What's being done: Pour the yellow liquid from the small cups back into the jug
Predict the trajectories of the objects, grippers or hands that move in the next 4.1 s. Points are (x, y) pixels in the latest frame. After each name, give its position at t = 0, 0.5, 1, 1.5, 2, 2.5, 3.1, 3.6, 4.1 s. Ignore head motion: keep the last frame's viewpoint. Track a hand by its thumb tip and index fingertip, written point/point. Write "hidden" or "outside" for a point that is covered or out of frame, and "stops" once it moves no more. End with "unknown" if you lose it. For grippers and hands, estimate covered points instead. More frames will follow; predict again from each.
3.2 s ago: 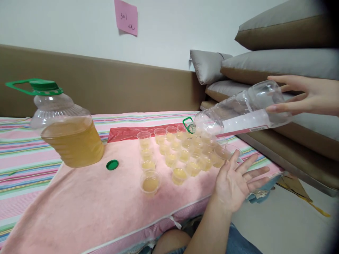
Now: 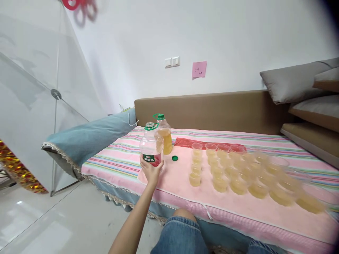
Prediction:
green jug cap: (175, 158) (175, 158) (175, 158) (174, 160) (175, 156) (155, 126) (154, 126) (153, 122) (153, 118)
left hand: (162, 160)/(140, 154) (163, 159)/(141, 155) (164, 159)/(141, 155) (164, 160)/(141, 157) (163, 162)/(142, 158) (163, 161)/(142, 156) (162, 159)/(141, 153) (165, 156)/(142, 151) (186, 166)/(181, 159)

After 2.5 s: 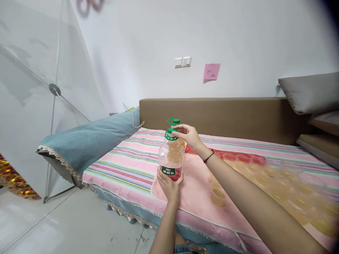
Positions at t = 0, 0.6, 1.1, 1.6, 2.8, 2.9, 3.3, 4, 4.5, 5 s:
empty clear plastic jug with red and green label: (171, 157) (170, 156) (171, 150) (174, 151) stops
green jug cap: (172, 131) (169, 130) (169, 126) (174, 123) stops
left hand: (181, 172)/(158, 166) (179, 169)/(156, 162) (183, 166)/(157, 159) (221, 185)/(211, 175) (277, 210)/(233, 171) (277, 209)/(232, 171) (275, 209)/(231, 171) (274, 209)/(230, 171) (240, 180)/(246, 177) (191, 169)/(197, 166)
right hand: (171, 133)/(173, 128) (192, 131)/(194, 120) unknown

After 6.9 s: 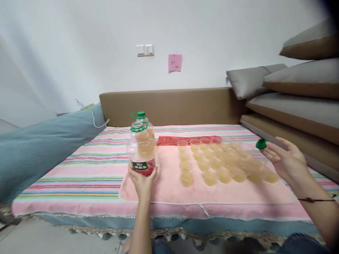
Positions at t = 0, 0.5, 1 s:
green jug cap: (261, 144) (290, 156) (322, 170)
left hand: (155, 166)/(129, 162) (161, 163)/(131, 158) (161, 165)/(133, 161)
right hand: (264, 144)/(278, 138) (298, 175)/(326, 178) (311, 170)/outside

